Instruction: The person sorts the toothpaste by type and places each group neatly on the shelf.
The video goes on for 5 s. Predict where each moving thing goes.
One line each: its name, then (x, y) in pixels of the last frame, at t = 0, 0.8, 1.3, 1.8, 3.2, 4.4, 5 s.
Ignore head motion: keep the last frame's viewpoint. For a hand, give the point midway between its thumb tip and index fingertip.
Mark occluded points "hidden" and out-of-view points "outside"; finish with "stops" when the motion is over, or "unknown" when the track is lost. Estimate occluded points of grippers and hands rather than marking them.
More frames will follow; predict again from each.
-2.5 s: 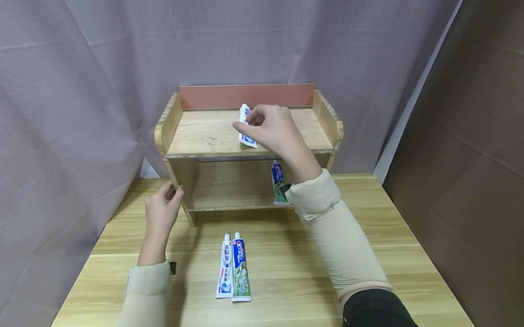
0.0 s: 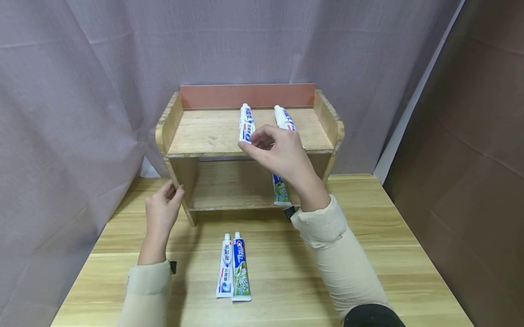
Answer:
right hand: (254, 145) (254, 159) (254, 170) (252, 181) (252, 208) (250, 221) (251, 228)

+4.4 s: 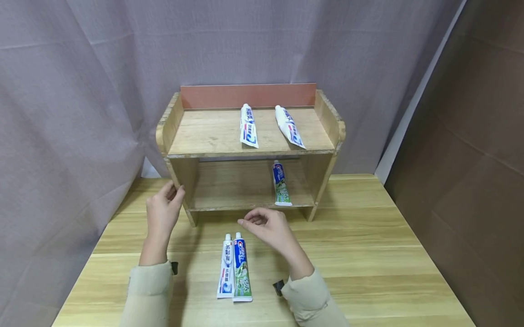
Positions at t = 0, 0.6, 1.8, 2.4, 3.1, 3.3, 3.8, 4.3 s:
right hand: (251, 222) (252, 228) (250, 236) (250, 241) (250, 244) (250, 246) (250, 247) (251, 252)

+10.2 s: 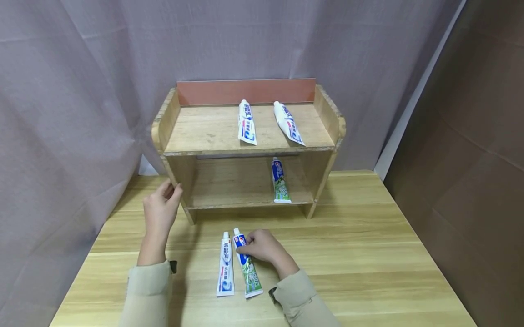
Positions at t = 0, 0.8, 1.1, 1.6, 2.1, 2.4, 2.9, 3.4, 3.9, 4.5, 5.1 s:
blue and green Crest toothpaste tube: (246, 263) (246, 256) (246, 256) (248, 252) (249, 250) (250, 248) (250, 246) (249, 243) (249, 239) (249, 234) (248, 229)
right hand: (252, 249) (251, 243) (252, 243) (253, 239) (254, 236) (255, 233) (256, 231) (256, 229) (256, 226) (255, 223) (254, 217)

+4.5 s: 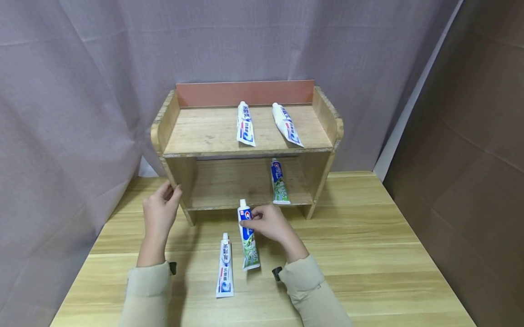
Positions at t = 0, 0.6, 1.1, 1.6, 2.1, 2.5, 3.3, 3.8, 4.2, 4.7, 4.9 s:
blue and green Crest toothpaste tube: (248, 235) (247, 230) (248, 222) (248, 214) (248, 208) (249, 205) (250, 197) (250, 192) (248, 187) stops
right hand: (255, 224) (253, 218) (254, 209) (255, 203) (255, 197) (256, 193) (257, 186) (257, 181) (255, 175) (255, 165) (256, 162)

